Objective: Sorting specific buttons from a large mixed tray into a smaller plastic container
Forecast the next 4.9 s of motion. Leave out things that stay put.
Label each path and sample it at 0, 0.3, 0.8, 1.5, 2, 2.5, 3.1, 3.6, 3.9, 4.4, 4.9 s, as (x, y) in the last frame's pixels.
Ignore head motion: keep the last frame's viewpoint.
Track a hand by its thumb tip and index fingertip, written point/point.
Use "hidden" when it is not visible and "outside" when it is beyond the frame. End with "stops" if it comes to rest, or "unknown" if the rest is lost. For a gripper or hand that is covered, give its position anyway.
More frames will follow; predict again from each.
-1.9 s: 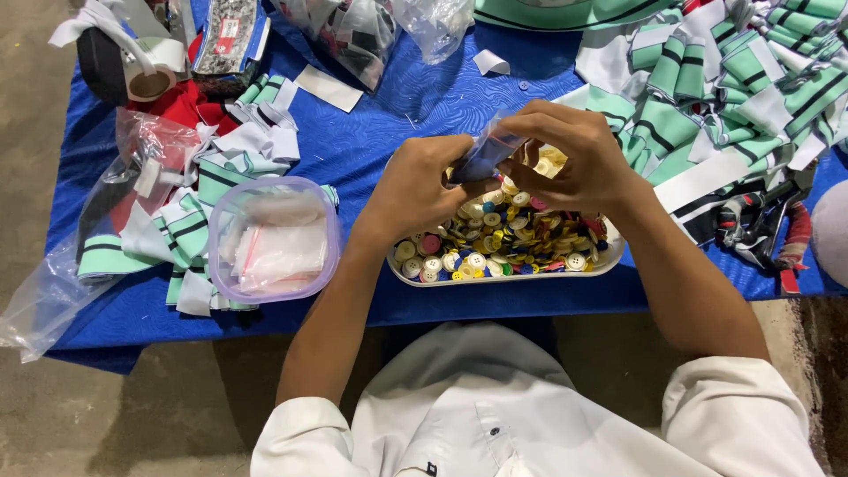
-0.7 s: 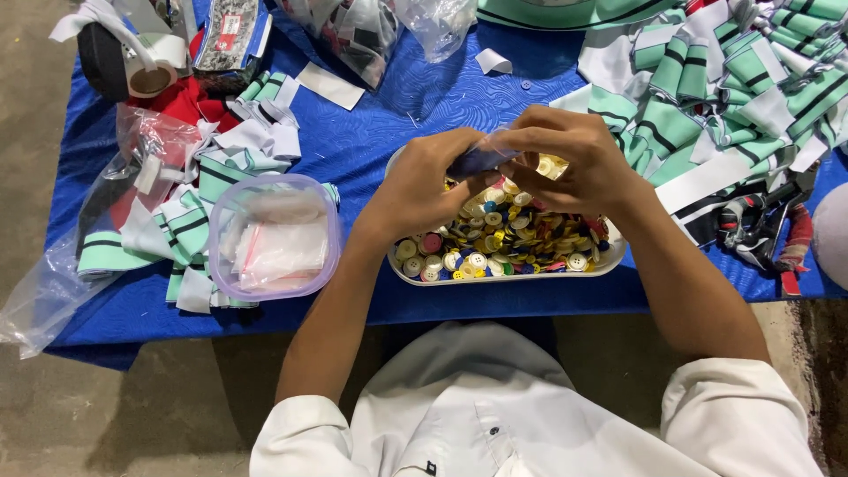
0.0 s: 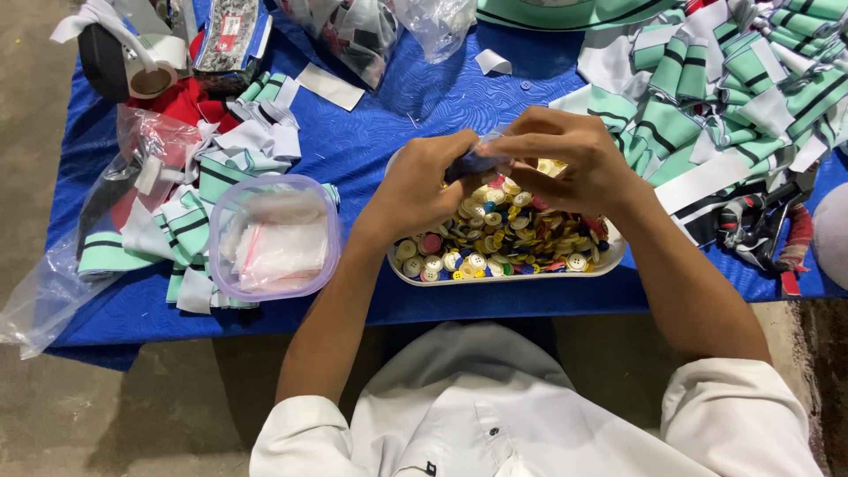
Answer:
small clear zip bag of blue buttons: (477, 158) (476, 154) (473, 152) (467, 137) (467, 149) (472, 146) (478, 164) (473, 161) (467, 135) (460, 130) (465, 137)
left hand: (489, 180)/(475, 170) (486, 169)/(494, 158) (491, 170)/(488, 158) (492, 148)/(484, 132) (494, 165)/(475, 147) (491, 161)/(476, 148) (501, 185)/(503, 167) (500, 197)/(494, 163) (490, 167)/(486, 132) (487, 151)/(477, 128) (492, 156)/(480, 133)
right hand: (506, 161)/(486, 152) (504, 160)/(490, 138) (509, 159)/(491, 137) (498, 182)/(485, 177) (498, 184)/(490, 178) (508, 147)/(502, 141) (501, 156)/(505, 145) (503, 155)/(496, 154) (520, 133)/(506, 109) (519, 184)/(507, 185) (505, 241)/(479, 206)

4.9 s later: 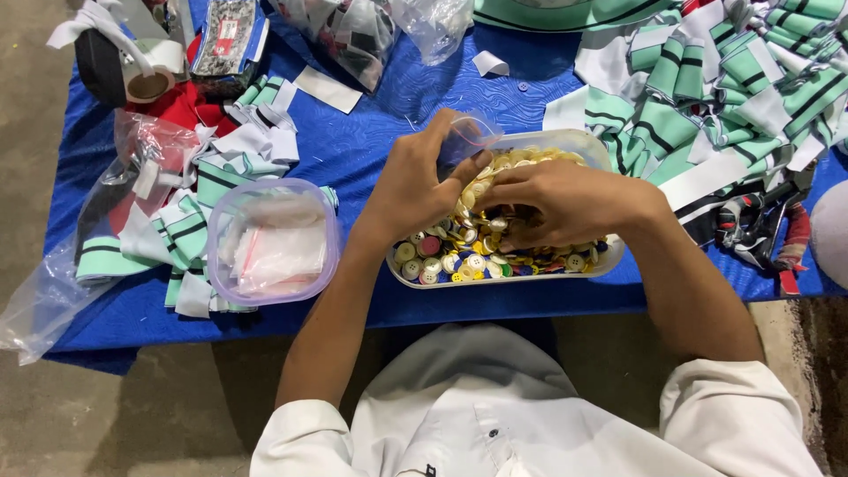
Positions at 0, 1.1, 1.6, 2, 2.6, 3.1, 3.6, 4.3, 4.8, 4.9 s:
small clear zip bag of blue buttons: (462, 140) (465, 146) (465, 146) (463, 140) (472, 151) (475, 160) (476, 156) (462, 134) stops
left hand: (490, 160)/(477, 137) (488, 158)/(478, 140) (490, 158)/(479, 141) (491, 157)/(474, 134) (492, 174)/(473, 151) (489, 188)/(480, 157) (495, 182)/(488, 155) (486, 154)/(480, 132) stops
right hand: (503, 244)/(478, 209) (495, 208)/(483, 196) (491, 197)/(478, 184) (500, 162)/(481, 161) (508, 141)/(500, 127) (504, 150)/(495, 140) (534, 127)/(521, 121) (508, 169)/(499, 165) (504, 193)/(495, 181) (504, 193)/(496, 180)

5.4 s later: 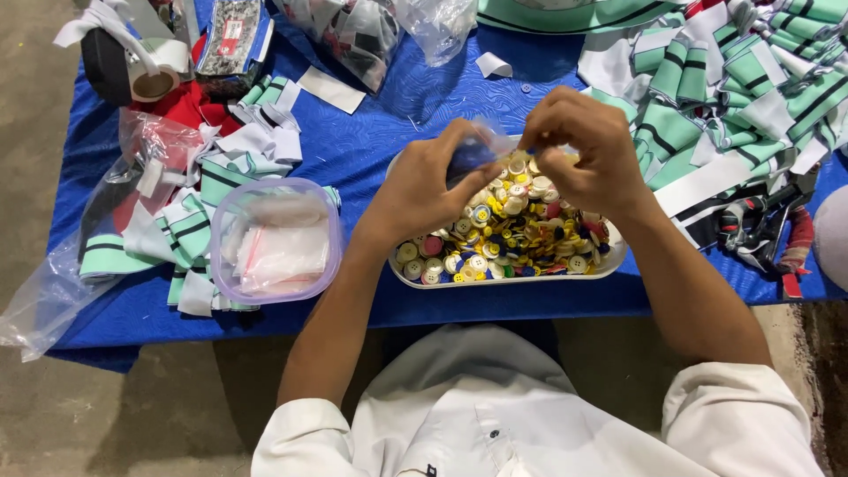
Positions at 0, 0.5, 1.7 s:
right hand: (539, 154)/(518, 152) (543, 120)/(534, 104) (522, 199)/(495, 174)

